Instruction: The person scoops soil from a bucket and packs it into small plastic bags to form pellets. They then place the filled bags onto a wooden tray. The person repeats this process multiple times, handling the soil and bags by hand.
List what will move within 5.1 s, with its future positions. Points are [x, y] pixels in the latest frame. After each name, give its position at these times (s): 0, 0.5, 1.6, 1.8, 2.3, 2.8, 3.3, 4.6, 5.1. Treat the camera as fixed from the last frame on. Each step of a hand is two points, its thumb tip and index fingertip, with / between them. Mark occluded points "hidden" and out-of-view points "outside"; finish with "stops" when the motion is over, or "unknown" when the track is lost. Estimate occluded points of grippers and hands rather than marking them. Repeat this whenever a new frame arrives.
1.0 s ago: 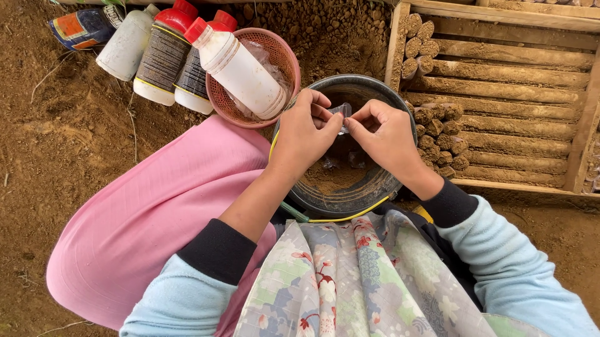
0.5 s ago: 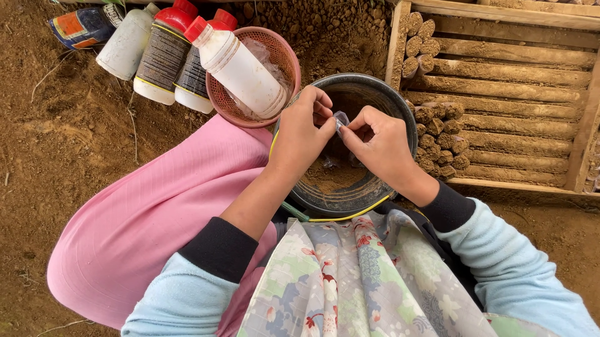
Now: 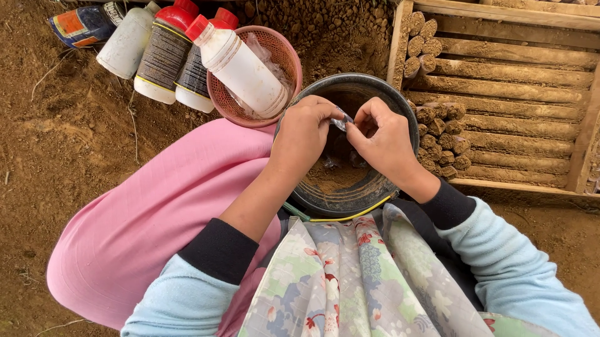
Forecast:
small clear plastic bag: [341, 122] [341, 123] [343, 118] [347, 117] [350, 115] [354, 114] [352, 111] [348, 103] [348, 107]
left hand: [324, 116]/[341, 119] [327, 116]/[350, 119] [328, 122]/[332, 114] [327, 124]/[330, 98] [332, 130]/[330, 82] [333, 120]/[326, 81] [337, 122]/[324, 88] [342, 119]/[339, 94] [340, 110]/[342, 103]
right hand: [350, 127]/[358, 124] [349, 122]/[350, 130] [340, 114]/[342, 103] [349, 114]/[351, 109] [341, 114]/[354, 106] [354, 109]/[355, 101] [352, 112]/[355, 104] [361, 103]/[359, 109] [358, 105]/[356, 109]

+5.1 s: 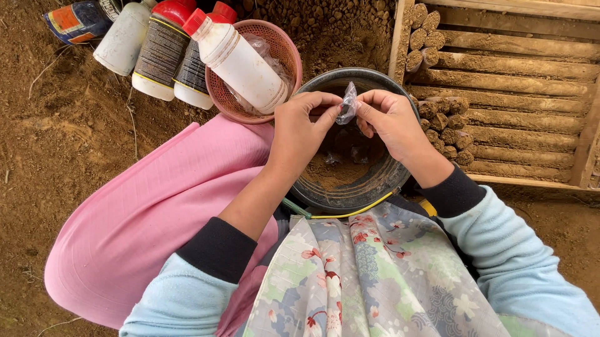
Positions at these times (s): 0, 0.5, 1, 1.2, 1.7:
small clear plastic bag: [347, 105] [335, 102] [334, 111] [333, 117] [335, 126]
handful of brown soil: hidden hidden hidden [321, 153] [365, 104]
left hand: [339, 108]/[341, 101] [321, 104]/[327, 97] [320, 110]/[328, 104] [319, 116]/[326, 111] [320, 126]/[324, 124]
right hand: [357, 102]/[355, 106] [335, 122]/[334, 115] [309, 169]/[297, 150] [318, 162]/[314, 151] [376, 73]/[365, 91]

